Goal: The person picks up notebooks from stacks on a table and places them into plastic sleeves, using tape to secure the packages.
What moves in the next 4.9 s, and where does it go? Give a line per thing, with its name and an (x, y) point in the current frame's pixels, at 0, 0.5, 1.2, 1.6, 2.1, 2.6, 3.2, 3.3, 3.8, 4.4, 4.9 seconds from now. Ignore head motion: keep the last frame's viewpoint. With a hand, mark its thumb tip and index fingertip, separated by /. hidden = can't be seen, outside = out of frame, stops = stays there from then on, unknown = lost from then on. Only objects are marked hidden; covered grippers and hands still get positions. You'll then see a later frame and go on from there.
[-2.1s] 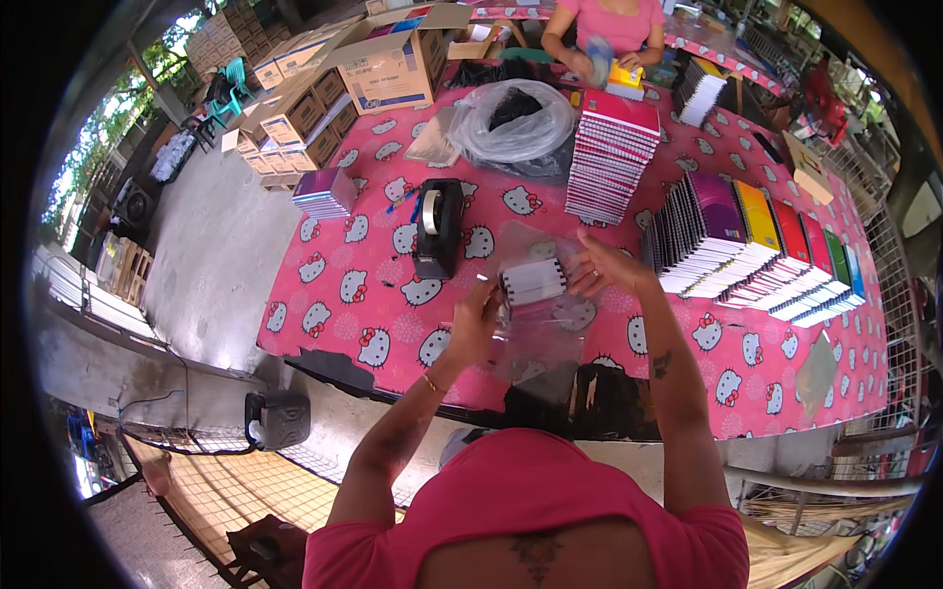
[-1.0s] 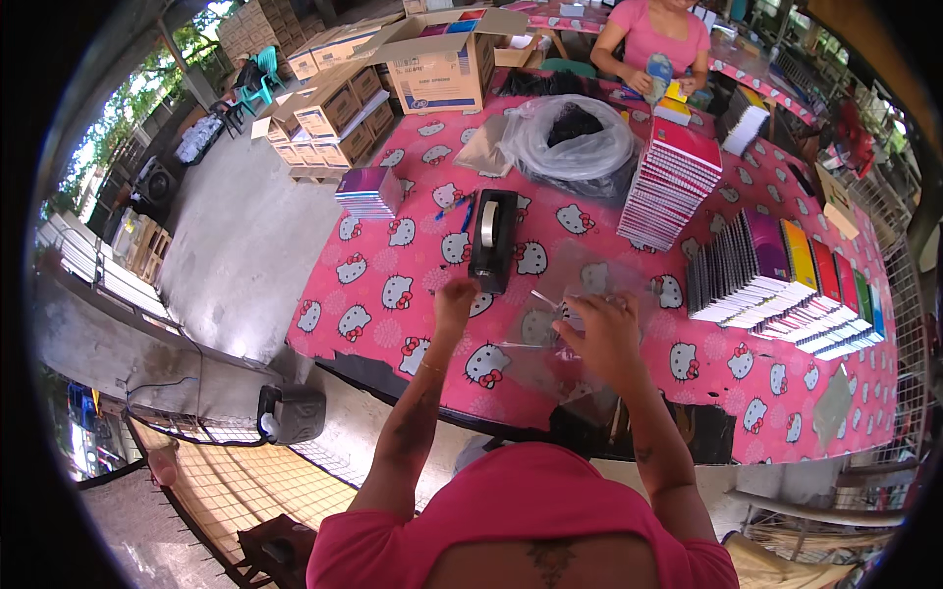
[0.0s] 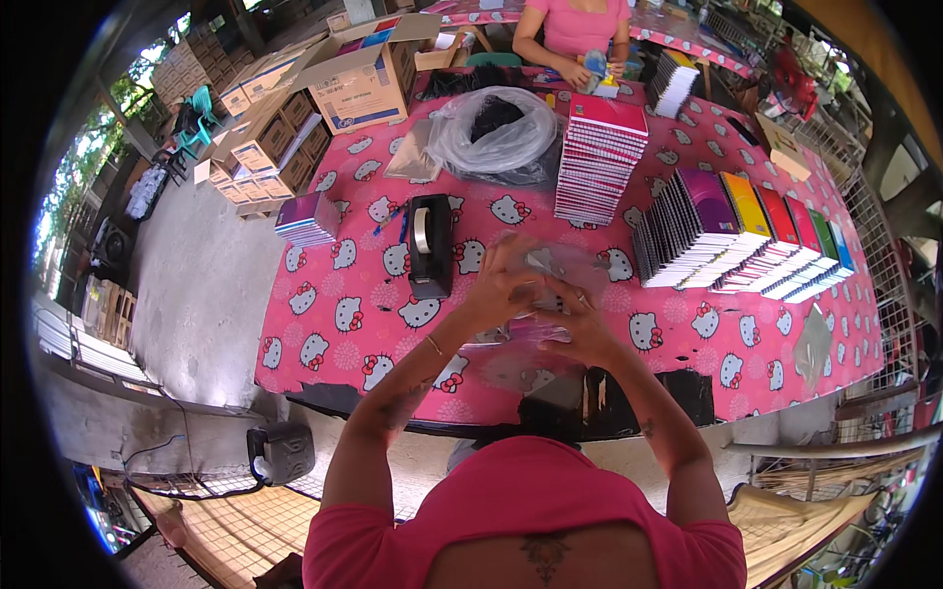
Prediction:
left hand: (533, 293)/(544, 274) (525, 309)/(528, 283) (507, 291)/(493, 259) (418, 277)/(419, 274) (531, 291)/(522, 279) (548, 311)/(542, 271) (526, 341)/(505, 298) (518, 340)/(491, 295) (448, 282)/(438, 264) (413, 289)/(418, 289) (516, 310)/(527, 297)
right hand: (544, 344)/(537, 308) (544, 309)/(539, 283) (544, 299)/(554, 265) (544, 293)/(555, 265) (544, 296)/(557, 265) (557, 342)/(557, 328) (568, 314)/(565, 284) (556, 326)/(560, 287) (551, 326)/(582, 273) (525, 347)/(534, 310) (525, 337)/(531, 308)

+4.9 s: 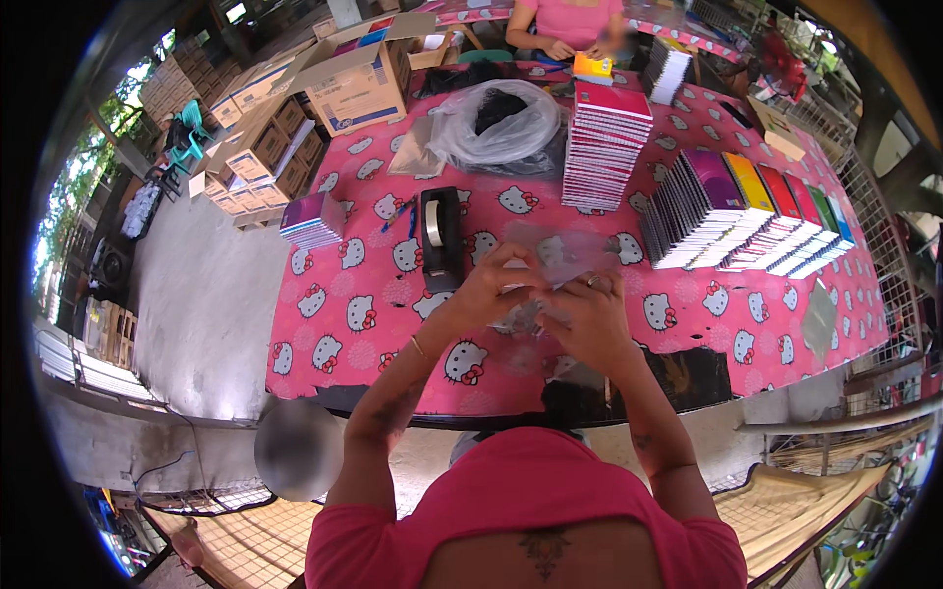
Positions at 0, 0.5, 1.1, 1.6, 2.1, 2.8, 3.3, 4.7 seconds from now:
notebook bundle in clear plastic sleeve: (563, 306) (572, 305) (567, 312) (574, 313) (576, 300) (568, 298) (566, 297) (312, 197)
left hand: (533, 297)/(544, 283) (567, 294)/(573, 286) (549, 294)/(554, 278) (558, 318)/(565, 297) (560, 285)/(554, 273) (427, 276)/(430, 278) (552, 286)/(549, 276) (332, 208)/(322, 217)
right hand: (545, 323)/(549, 293) (565, 347)/(563, 315) (566, 301)/(559, 263) (575, 313)/(568, 294) (571, 297)/(572, 271) (568, 294)/(559, 284) (569, 295)/(572, 267) (575, 373)/(575, 365)

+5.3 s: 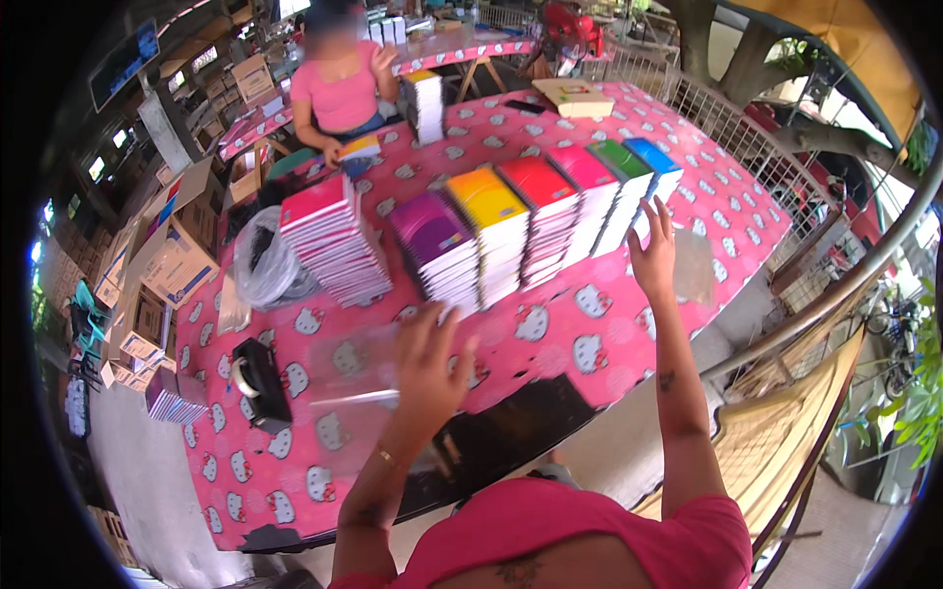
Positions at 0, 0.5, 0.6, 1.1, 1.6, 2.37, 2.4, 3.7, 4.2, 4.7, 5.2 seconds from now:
blue spiral notebook: (651, 155) (699, 165) (724, 194) (607, 342) (607, 342) hidden hidden hidden hidden hidden hidden
green spiral notebook: (620, 159) (633, 154) (663, 148) (648, 301) (648, 301) (648, 301) (648, 301) (648, 301) (648, 301) (648, 301) hidden
red spiral notebook: (535, 180) (535, 180) (535, 180) (535, 180) (594, 281) (627, 335) (627, 335) hidden hidden hidden hidden
yellow spiral notebook: (485, 197) (485, 197) (485, 197) (485, 197) (523, 223) (603, 326) (603, 326) hidden hidden hidden hidden
red spiral notebook: hidden hidden hidden hidden (560, 177) (568, 191) (574, 201) hidden hidden hidden hidden
pink spiral notebook: (582, 166) (582, 166) (582, 166) (582, 166) (582, 166) (623, 207) (619, 226) hidden hidden hidden hidden
green spiral notebook: hidden hidden hidden (639, 160) (639, 160) (639, 160) (639, 160) (590, 349) (651, 333) (651, 333) (593, 365)
purple spiral notebook: (429, 227) (429, 227) (429, 227) (429, 227) (429, 227) (429, 227) (429, 227) (557, 297) (590, 346) (590, 346) hidden
pink spiral notebook: hidden hidden hidden hidden hidden (604, 167) (604, 167) (604, 167) (604, 167) (600, 293) (565, 323)
purple spiral notebook: hidden hidden hidden hidden hidden hidden hidden (446, 220) (446, 220) (541, 292) (554, 358)
left hand: (476, 345)/(461, 311) (628, 180)/(630, 171) (637, 167)/(643, 155) (567, 307)/(552, 298) (506, 284)/(507, 261) (550, 206)/(549, 189) (554, 211)/(550, 194) (561, 342)/(564, 325) (452, 267)/(434, 235) (519, 269)/(507, 261) (548, 345)/(514, 337)
right hand: (632, 235)/(645, 204) (707, 189)/(707, 173) (728, 214)/(731, 204) (582, 292)/(571, 283) (607, 282)/(601, 270) (641, 231)/(646, 218) (633, 251)/(639, 239) (583, 333)/(573, 329) (565, 218)/(559, 189) (581, 323)/(579, 305) (570, 333)/(565, 336)

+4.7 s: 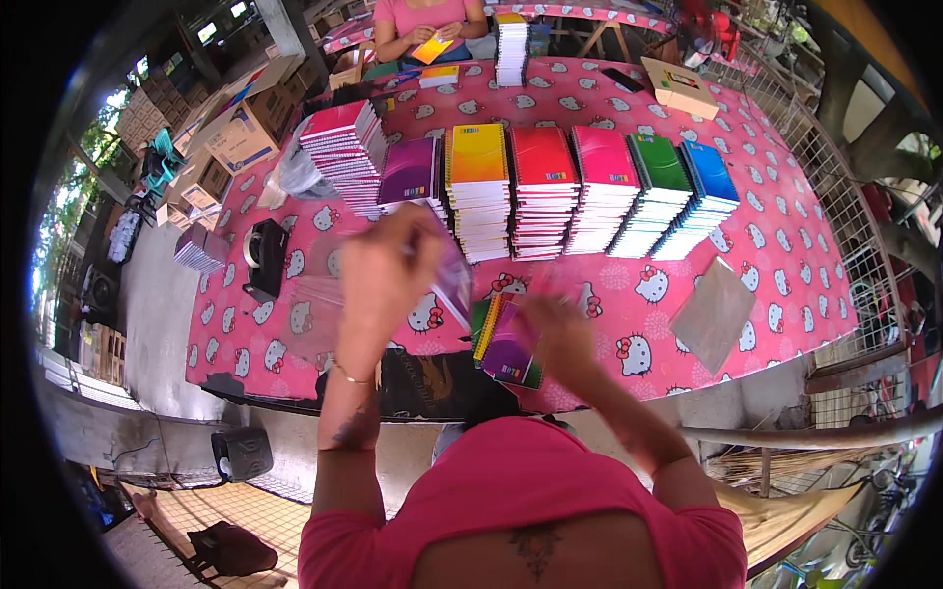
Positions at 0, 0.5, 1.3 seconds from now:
pink spiral notebook: (548, 294) (529, 310) (382, 405)
purple spiral notebook: (445, 268) (508, 339) (377, 365)
left hand: (434, 236)/(425, 224) (508, 324)/(484, 301) (358, 397)/(352, 371)
right hand: (526, 317)/(529, 297) (533, 322)/(532, 322) (402, 347)/(397, 347)

